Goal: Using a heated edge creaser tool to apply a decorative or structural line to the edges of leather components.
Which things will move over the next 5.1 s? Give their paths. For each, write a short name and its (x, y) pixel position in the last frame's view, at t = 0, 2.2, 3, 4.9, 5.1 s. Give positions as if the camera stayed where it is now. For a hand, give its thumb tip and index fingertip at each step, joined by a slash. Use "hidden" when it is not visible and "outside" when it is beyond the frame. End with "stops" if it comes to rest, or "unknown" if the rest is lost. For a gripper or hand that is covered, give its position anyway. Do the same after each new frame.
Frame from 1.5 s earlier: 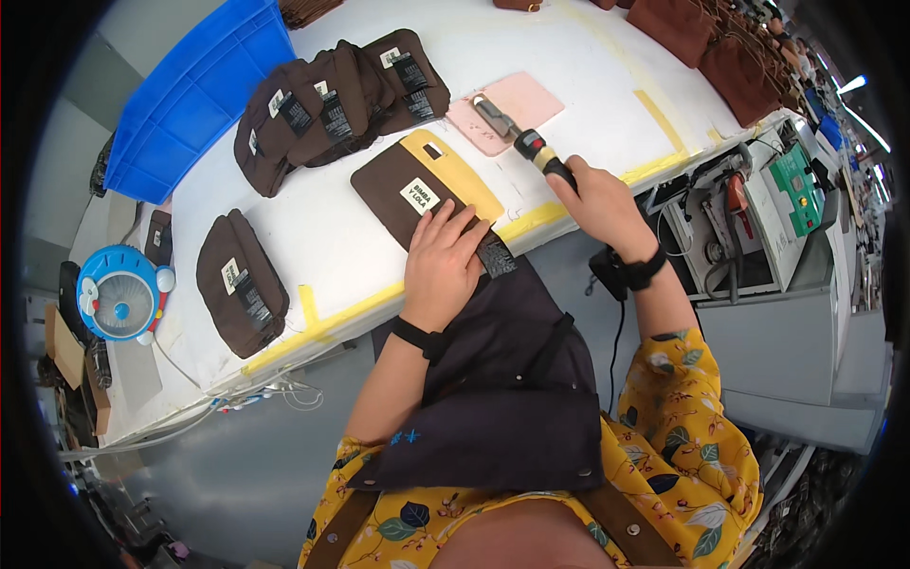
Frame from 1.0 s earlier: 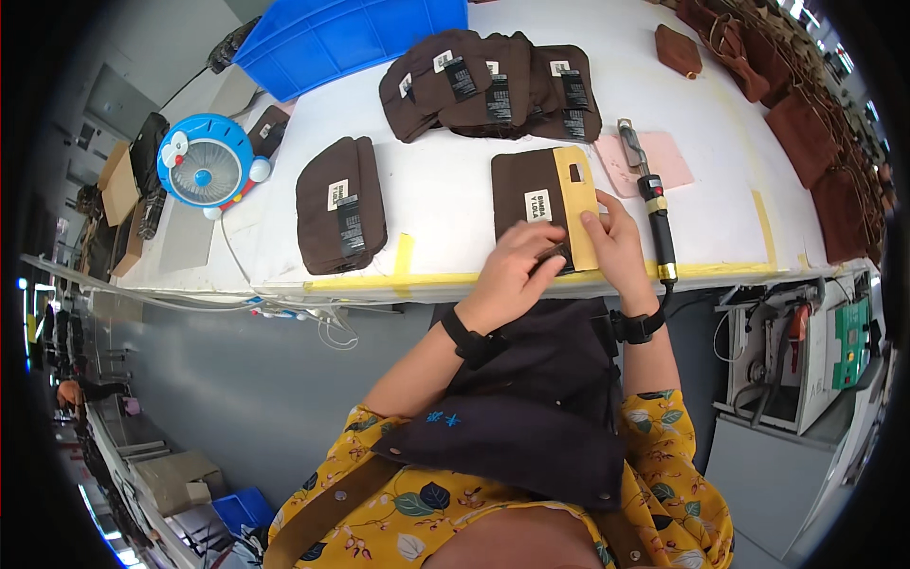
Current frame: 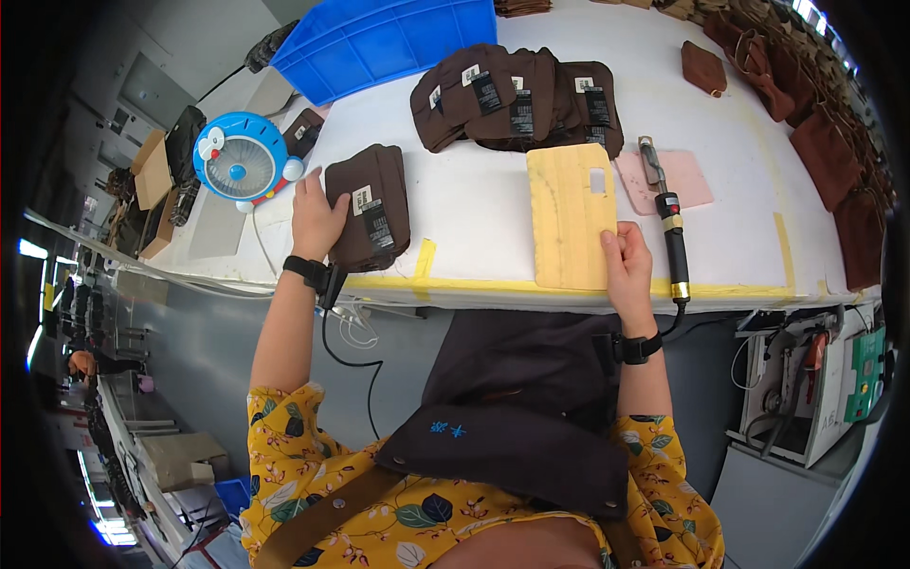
black-handled heated creaser tool: (670, 213) (670, 213) (670, 213) (605, 223) (612, 241)
yellow template board: (572, 216) (618, 193) (563, 211) (610, 196) (610, 196)
brown labelled fabric pocket: (476, 84) (528, 228) (506, 224) (561, 216) (561, 216)
left hand: (335, 189)/(324, 176) (532, 256)/(520, 218) (509, 255)/(497, 207) (581, 285)/(596, 278) (582, 291)/(599, 284)
right hand: (604, 232)/(604, 233) (631, 218)/(635, 210) (558, 226)/(565, 211) (603, 257)/(625, 264) (612, 276)/(634, 282)

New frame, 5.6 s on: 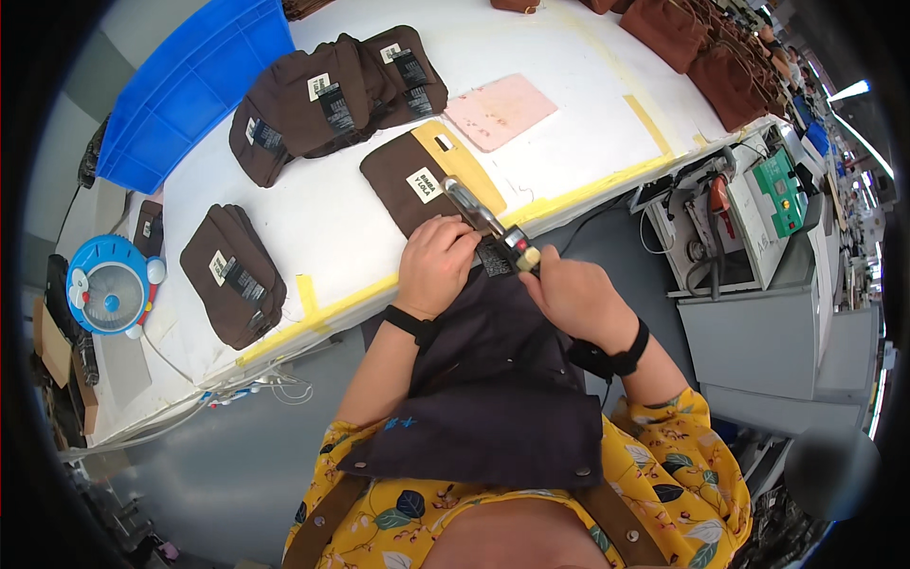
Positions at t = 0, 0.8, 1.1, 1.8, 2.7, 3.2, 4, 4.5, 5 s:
black-handled heated creaser tool: (513, 239) (461, 175) (473, 190) (464, 179) (513, 243) (486, 203) (534, 269) (456, 167) (459, 172)
left hand: (469, 245)/(474, 238) (470, 250)/(476, 239) (470, 246)/(474, 238) (466, 245)/(471, 239) (467, 249)/(470, 245) (468, 252)/(470, 246) (465, 249)/(469, 244) (448, 253)/(455, 242) (448, 250)/(454, 239)
right hand: (521, 273)/(546, 268) (475, 208)/(503, 205) (485, 228)/(509, 224) (481, 218)/(501, 210) (539, 293)/(559, 287) (511, 248)/(533, 247) (557, 316)/(579, 311) (459, 204)/(476, 205) (457, 216)/(472, 207)

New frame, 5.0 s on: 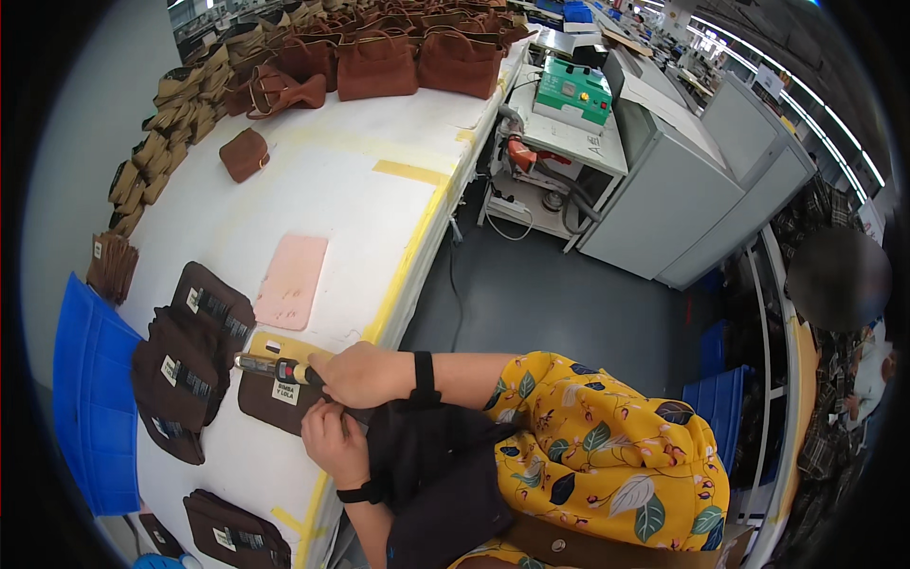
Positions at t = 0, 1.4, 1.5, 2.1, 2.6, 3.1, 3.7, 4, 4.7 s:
black-handled heated creaser tool: (289, 371) (325, 373) (368, 388) (318, 371) (330, 371) (343, 377) (375, 386) (336, 378) (391, 381)
right hand: (325, 390)/(332, 372) (389, 388)/(356, 356) (440, 399)/(402, 370) (381, 382)/(351, 351) (396, 379)/(363, 349) (411, 389)/(374, 357) (446, 396)/(409, 365) (406, 390)/(371, 359) (460, 385)/(422, 356)

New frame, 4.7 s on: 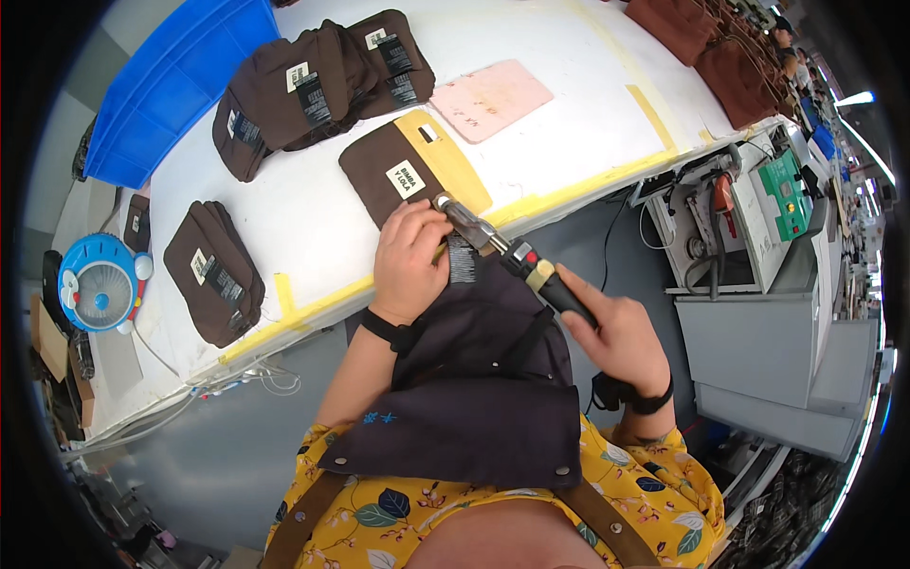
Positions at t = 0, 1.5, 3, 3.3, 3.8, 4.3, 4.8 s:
black-handled heated creaser tool: (522, 259) (508, 117) stops
yellow template board: (445, 159) (418, 164) (454, 130) (448, 129) (420, 169) (396, 174) (431, 174)
brown labelled fabric pocket: (395, 181) (242, 239) (203, 281) stops
brown labelled fabric pocket: (299, 90) (299, 90) (343, 153) (368, 200) (366, 209) (377, 201) (388, 193)
left hand: (443, 242)/(445, 229) (224, 245)/(223, 234) (374, 207)/(369, 207) (391, 224)/(371, 198) (397, 240)/(357, 193) unknown
right hand: (566, 317)/(563, 264) (465, 168)/(464, 169) (490, 158)/(482, 153) (471, 159)/(476, 149) (459, 166)/(451, 150) (414, 173)/(399, 167) (466, 168)/(468, 140)

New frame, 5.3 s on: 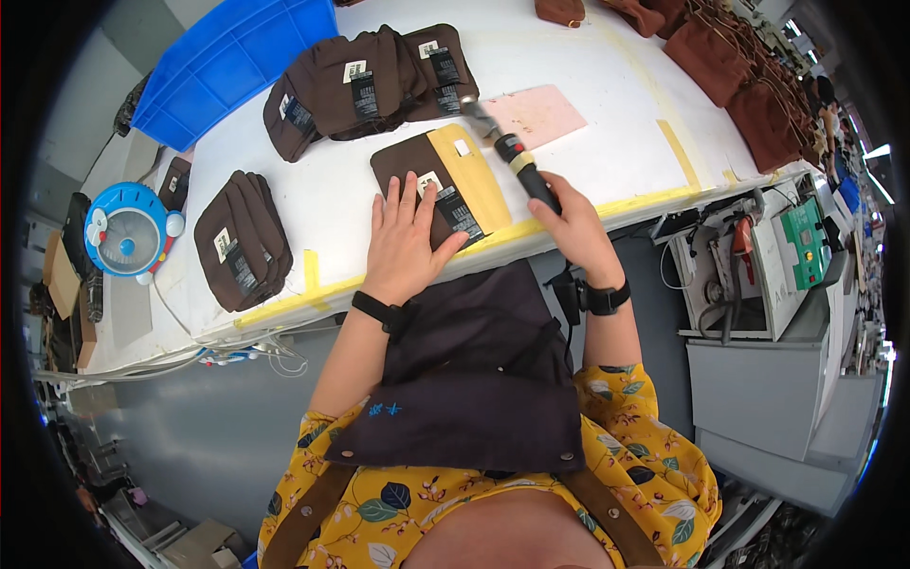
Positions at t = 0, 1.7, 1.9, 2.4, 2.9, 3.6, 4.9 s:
black-handled heated creaser tool: (513, 152) (474, 190) (485, 228) (474, 192) (468, 179) (499, 242) (464, 176)
left hand: (460, 236)/(429, 183) (465, 247)/(464, 232) (462, 243)/(464, 231) (457, 248)/(469, 240) stops
right hand: (531, 202)/(543, 179) (503, 245)/(512, 204) (522, 285)/(527, 238) (507, 255)/(504, 212) (506, 244)/(497, 200) (534, 312)/(528, 268) (494, 238)/(490, 195)

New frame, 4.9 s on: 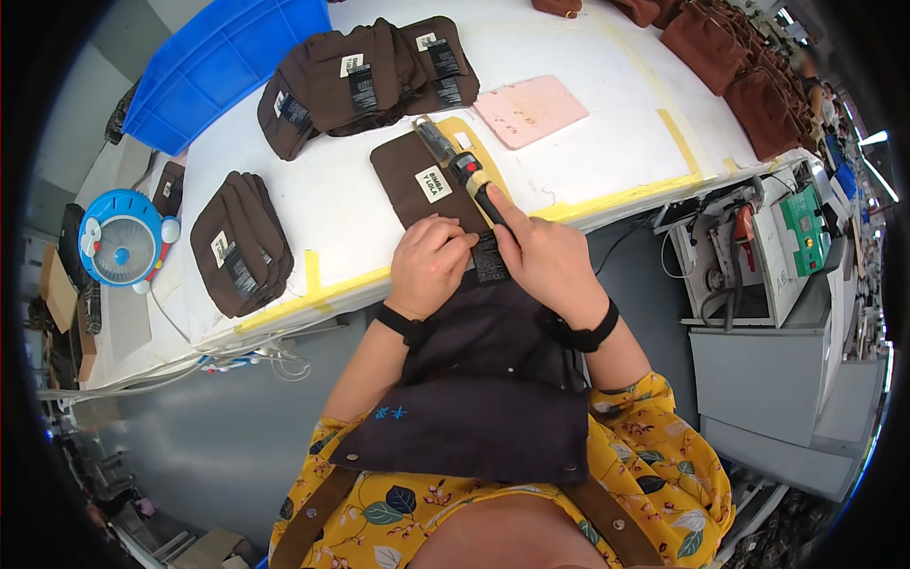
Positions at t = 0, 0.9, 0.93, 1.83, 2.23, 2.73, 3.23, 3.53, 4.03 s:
black-handled heated creaser tool: (468, 169) (471, 172) (466, 164) (469, 169) (487, 203) (493, 218) (466, 168) (479, 195) (498, 222)
right hand: (500, 232)/(495, 187) (508, 242)/(501, 194) (499, 230)/(493, 182) (504, 235)/(497, 190) (525, 275)/(516, 224) (527, 290)/(518, 242) (495, 233)/(493, 186) (517, 265)/(508, 216) (535, 294)/(528, 245)

